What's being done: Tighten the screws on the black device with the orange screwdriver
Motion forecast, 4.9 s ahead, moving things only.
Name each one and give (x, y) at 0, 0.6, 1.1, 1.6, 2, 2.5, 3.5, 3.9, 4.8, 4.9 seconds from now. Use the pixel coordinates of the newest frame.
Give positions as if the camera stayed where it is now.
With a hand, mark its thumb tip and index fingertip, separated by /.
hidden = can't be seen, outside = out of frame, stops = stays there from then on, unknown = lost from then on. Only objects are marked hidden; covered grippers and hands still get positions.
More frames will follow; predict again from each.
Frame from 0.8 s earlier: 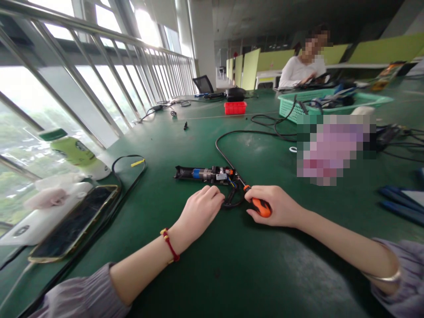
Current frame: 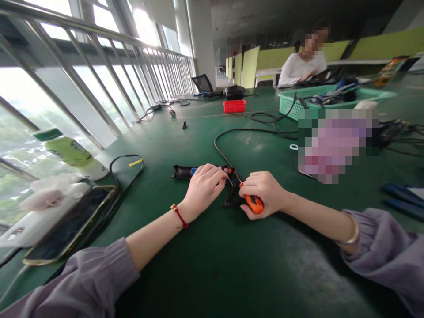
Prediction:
orange and black screwdriver: (247, 193) (247, 193) (247, 192) (252, 180) (282, 149) (263, 162) (264, 164) (262, 167) (251, 143) (250, 144)
left hand: (226, 179)/(228, 178) (225, 179)/(229, 178) (226, 179)/(231, 173) (222, 176)/(215, 158) (229, 183)/(227, 164) stops
right hand: (243, 208)/(246, 202) (243, 209)/(245, 203) (242, 206)/(240, 197) (248, 183)/(248, 181) (284, 137)/(284, 146) (264, 154)/(264, 159) (265, 157)/(265, 162) (261, 160)/(265, 168) (256, 147)/(263, 142) (257, 143)/(265, 134)

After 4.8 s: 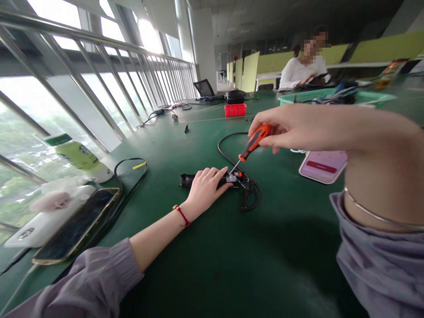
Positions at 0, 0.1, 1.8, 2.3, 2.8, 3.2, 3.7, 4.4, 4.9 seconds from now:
orange and black screwdriver: (251, 147) (250, 148) (244, 151) (243, 151) (241, 152) (241, 150) (246, 152) (245, 154) (243, 154)
right hand: (256, 151)/(263, 146) (256, 147)/(264, 138) (247, 152)/(246, 147) (251, 153)/(251, 151) (241, 152)/(244, 150) (242, 151)/(246, 148) (246, 153)/(259, 152) (238, 157)/(246, 154) (235, 153)/(240, 155)

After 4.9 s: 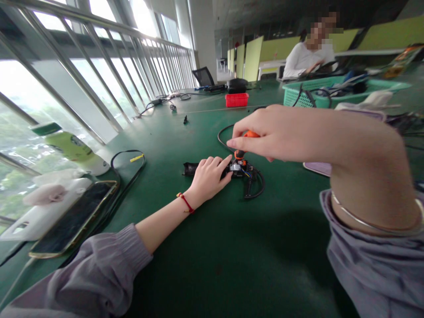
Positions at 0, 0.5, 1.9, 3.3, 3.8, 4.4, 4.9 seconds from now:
orange and black screwdriver: (244, 146) (248, 141) (249, 144) (247, 142) (236, 137) (244, 134) (245, 144)
right hand: (236, 145)/(241, 147) (252, 136)/(257, 135) (245, 148)/(264, 150) (245, 148)/(248, 147) (231, 125)/(225, 125) (241, 124)/(239, 126) (243, 136)/(253, 149)

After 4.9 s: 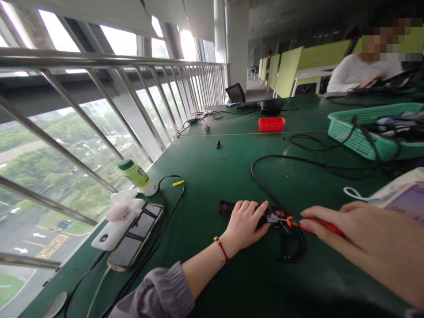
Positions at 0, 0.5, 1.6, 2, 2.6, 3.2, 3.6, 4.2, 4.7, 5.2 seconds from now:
orange and black screwdriver: (304, 223) (299, 227) (300, 225) (300, 224) (313, 243) (351, 282) (350, 285) (350, 302) (355, 289) (354, 294)
black corded device: (266, 216) (266, 220) (265, 221) (266, 220) (266, 223) (271, 239) (270, 240) (269, 235) stops
left hand: (270, 225)/(269, 204) (272, 229)/(269, 207) (271, 230)/(270, 208) (270, 229)/(270, 208) (270, 230)/(272, 211) (275, 246)/(274, 223) (277, 248)/(274, 224) (278, 245)/(274, 223) (277, 242)/(275, 222) (275, 241)/(275, 222)
right hand: (306, 221)/(312, 227) (300, 227)/(299, 223) unknown

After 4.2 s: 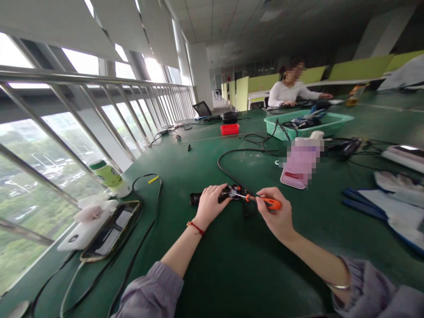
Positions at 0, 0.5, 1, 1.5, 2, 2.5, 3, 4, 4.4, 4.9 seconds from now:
orange and black screwdriver: (258, 201) (263, 198) (262, 199) (264, 198) (264, 198) (262, 195) (263, 199) (270, 196) stops
right hand: (258, 198)/(260, 195) (266, 201)/(267, 193) (266, 203)/(264, 195) (267, 204)/(266, 195) (267, 203)/(267, 194) (265, 200)/(264, 192) (266, 202)/(262, 198) (273, 195)/(270, 197) stops

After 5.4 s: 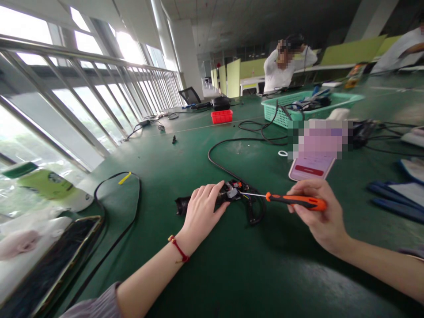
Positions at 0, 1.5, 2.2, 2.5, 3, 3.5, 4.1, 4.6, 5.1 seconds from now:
left hand: (227, 201)/(225, 183) (223, 202)/(226, 184) (224, 204)/(231, 187) (225, 204)/(231, 187) (222, 198)/(217, 180) (219, 197)/(217, 187) (219, 197)/(218, 187) (218, 199)/(216, 184) (217, 200)/(217, 189)

